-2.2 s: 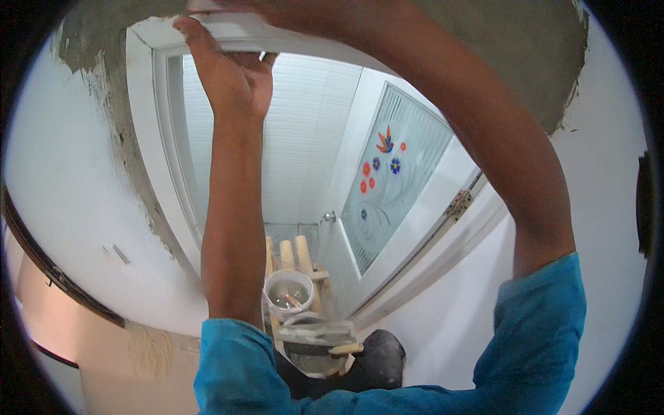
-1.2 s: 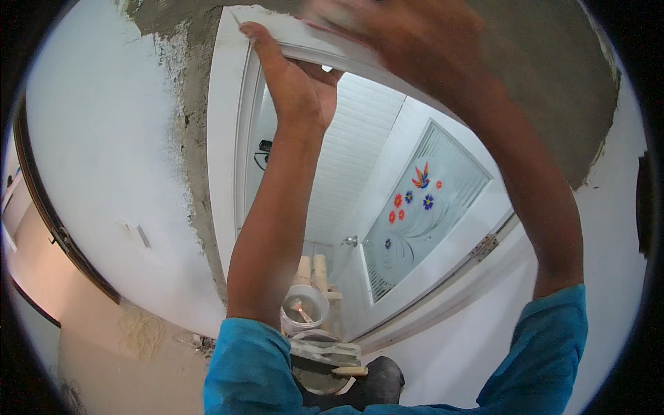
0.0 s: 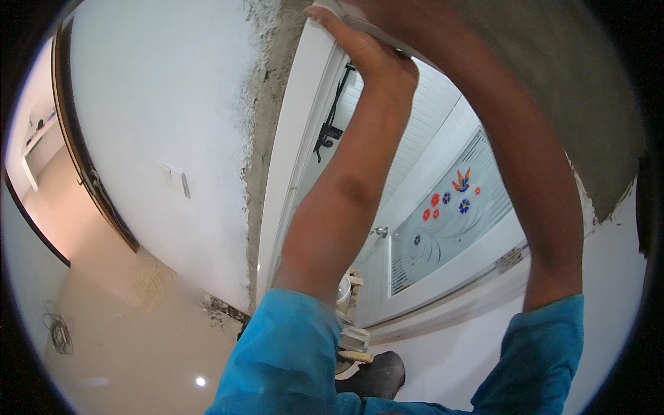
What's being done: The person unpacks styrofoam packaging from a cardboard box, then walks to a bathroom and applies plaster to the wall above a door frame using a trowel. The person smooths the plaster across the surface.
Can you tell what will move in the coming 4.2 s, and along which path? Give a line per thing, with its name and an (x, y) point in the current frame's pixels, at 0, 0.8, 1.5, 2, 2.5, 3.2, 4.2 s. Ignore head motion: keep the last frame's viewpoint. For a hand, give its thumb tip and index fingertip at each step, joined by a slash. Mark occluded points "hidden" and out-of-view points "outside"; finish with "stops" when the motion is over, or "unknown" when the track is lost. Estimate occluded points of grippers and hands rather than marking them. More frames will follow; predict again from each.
pink plastering float: (353, 10) (500, 64) (568, 208) (564, 198) (572, 230) (579, 228) (541, 152)
left hand: (306, 21)/outside (276, 12)/outside unknown
right hand: outside (479, 70)/(494, 61) (562, 195)/(572, 190) (561, 201)/(569, 195) (577, 218)/(578, 216) (581, 220)/(587, 216) (526, 154)/(539, 151)

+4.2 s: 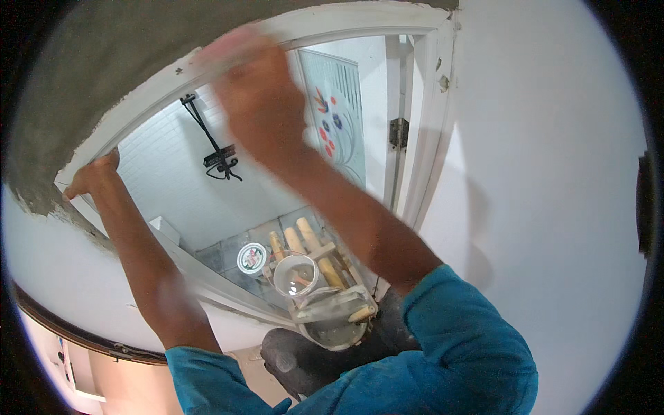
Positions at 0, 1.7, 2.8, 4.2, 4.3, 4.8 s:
pink plastering float: (233, 57) (280, 48) (185, 87) (92, 153) (94, 151) (92, 162)
left hand: (63, 195)/(79, 151) (61, 188)/(83, 151) (72, 194)/(76, 143) (83, 218)/(90, 137) (84, 215)/(90, 136) (92, 204)/(84, 135)
right hand: (221, 81)/(225, 62) (278, 60)/(258, 53) (180, 106)/(164, 91) (103, 155)/(95, 147) (105, 154)/(98, 146) (90, 175)/(77, 161)

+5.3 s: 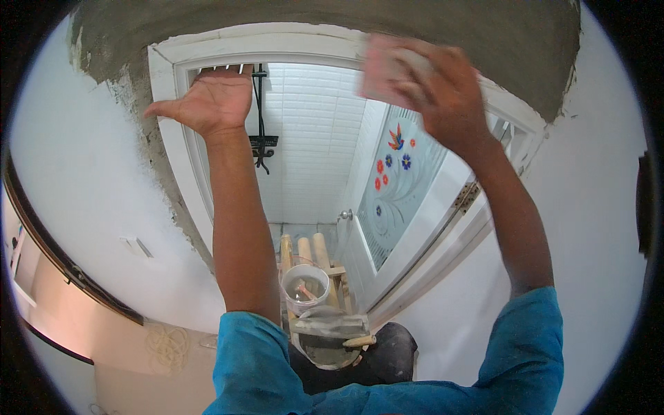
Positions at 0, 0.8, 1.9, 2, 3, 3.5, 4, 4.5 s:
pink plastering float: (402, 75) (493, 92) (492, 63) (502, 72) (436, 47) (471, 50) (391, 40) (516, 86)
left hand: (143, 118)/(201, 45) (136, 111)/(189, 49) (174, 41)/(179, 40) (176, 41)/(181, 39) (174, 46)/(186, 36) (175, 44)/(185, 35) (179, 45)/(186, 40) (185, 43)/(199, 46)
right hand: (395, 86)/(392, 61) (486, 100)/(492, 82) (465, 50)/(464, 41) (473, 63)/(473, 54) (424, 33)/(431, 19) (430, 40)/(434, 26) (377, 11)/outside (487, 73)/(489, 65)

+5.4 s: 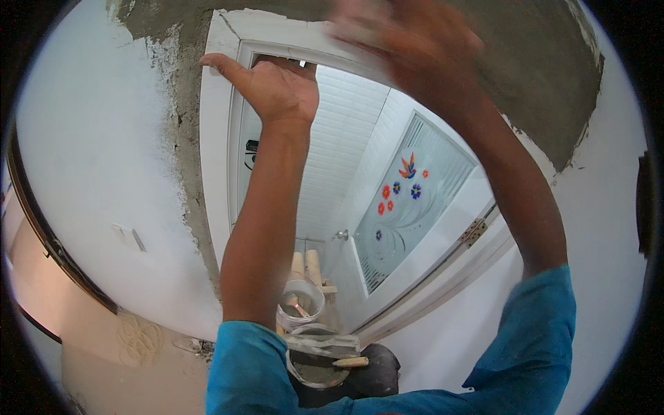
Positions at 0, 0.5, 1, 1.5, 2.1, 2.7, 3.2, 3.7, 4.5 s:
pink plastering float: (384, 26) (515, 96) (406, 17) (549, 167) outside (542, 29) (520, 37) (539, 42) (519, 56)
left hand: (203, 69)/(258, 27) (203, 68)/(255, 34) (183, 68)/(236, 38) (236, 1)/(243, 9) (205, 37)/(224, 48) (132, 178)/(161, 223) (169, 346)/(179, 360) (175, 373)/(183, 376) (173, 398)/(176, 395)
right hand: (371, 36)/(362, 19) (482, 88)/(477, 70) (387, 21)/(388, 11) (559, 149)/(567, 145) (536, 43)/(539, 44) (530, 19)/(532, 23) (530, 45)/(527, 46) (529, 33)/(527, 36) (538, 66)/(524, 67)

